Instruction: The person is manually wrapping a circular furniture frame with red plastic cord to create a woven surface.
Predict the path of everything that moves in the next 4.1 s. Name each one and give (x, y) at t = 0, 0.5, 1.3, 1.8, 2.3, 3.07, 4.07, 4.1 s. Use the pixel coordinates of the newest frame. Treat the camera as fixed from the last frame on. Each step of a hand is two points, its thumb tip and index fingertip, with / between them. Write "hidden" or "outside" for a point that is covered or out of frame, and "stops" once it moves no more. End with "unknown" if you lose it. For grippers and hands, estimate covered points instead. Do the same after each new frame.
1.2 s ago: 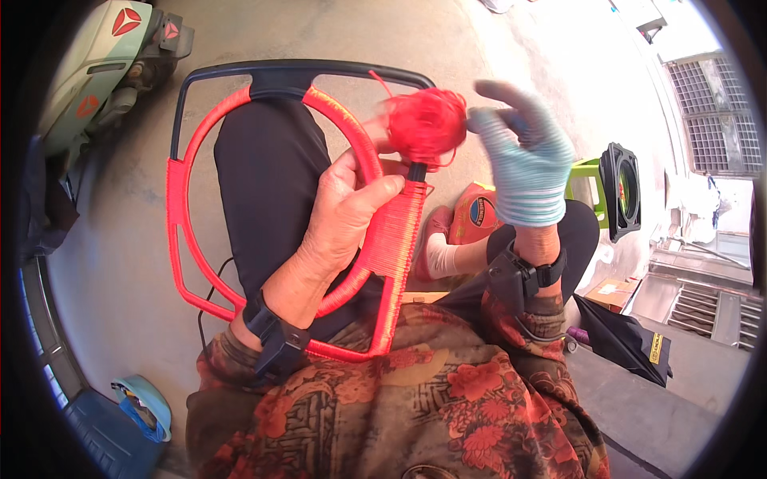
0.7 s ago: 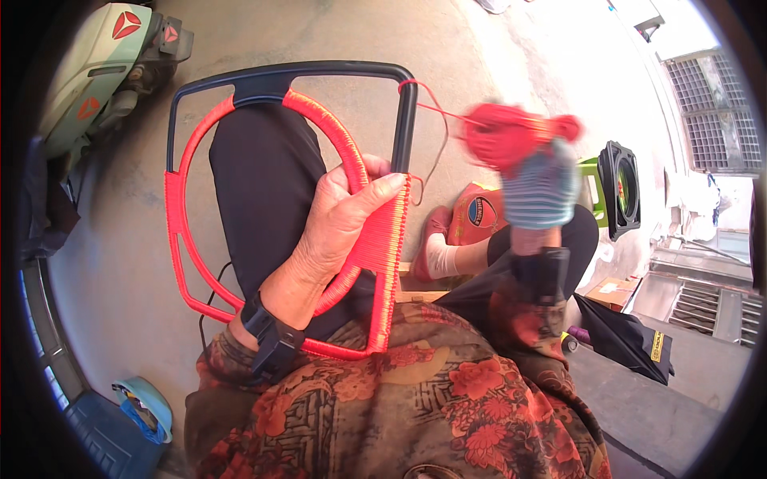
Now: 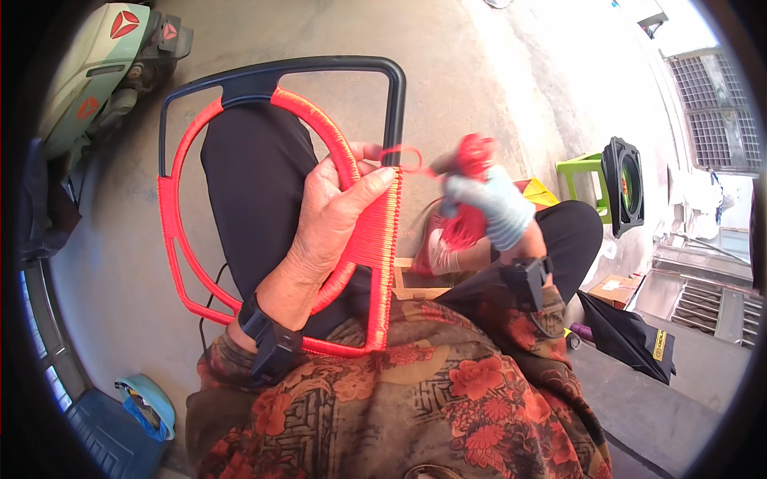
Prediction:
bundle of red plastic cord: (469, 192) (535, 231) (375, 128) (440, 102) (558, 162) (470, 188) (450, 194) (449, 198)
left hand: (390, 171)/(384, 154) (387, 167)/(384, 150) (384, 167)/(360, 139) (372, 161)/(364, 146) (386, 169)/(387, 170) (384, 168)/(388, 159) (376, 156)/(398, 171) (374, 150)/(403, 169)
right hand: (450, 183)/(435, 173) (526, 203)/(521, 188) (425, 105)/(369, 117) (458, 120)/(472, 86) (582, 155)/(562, 138) (517, 136)/(503, 145) (411, 212)/(418, 213) (413, 219)/(420, 218)

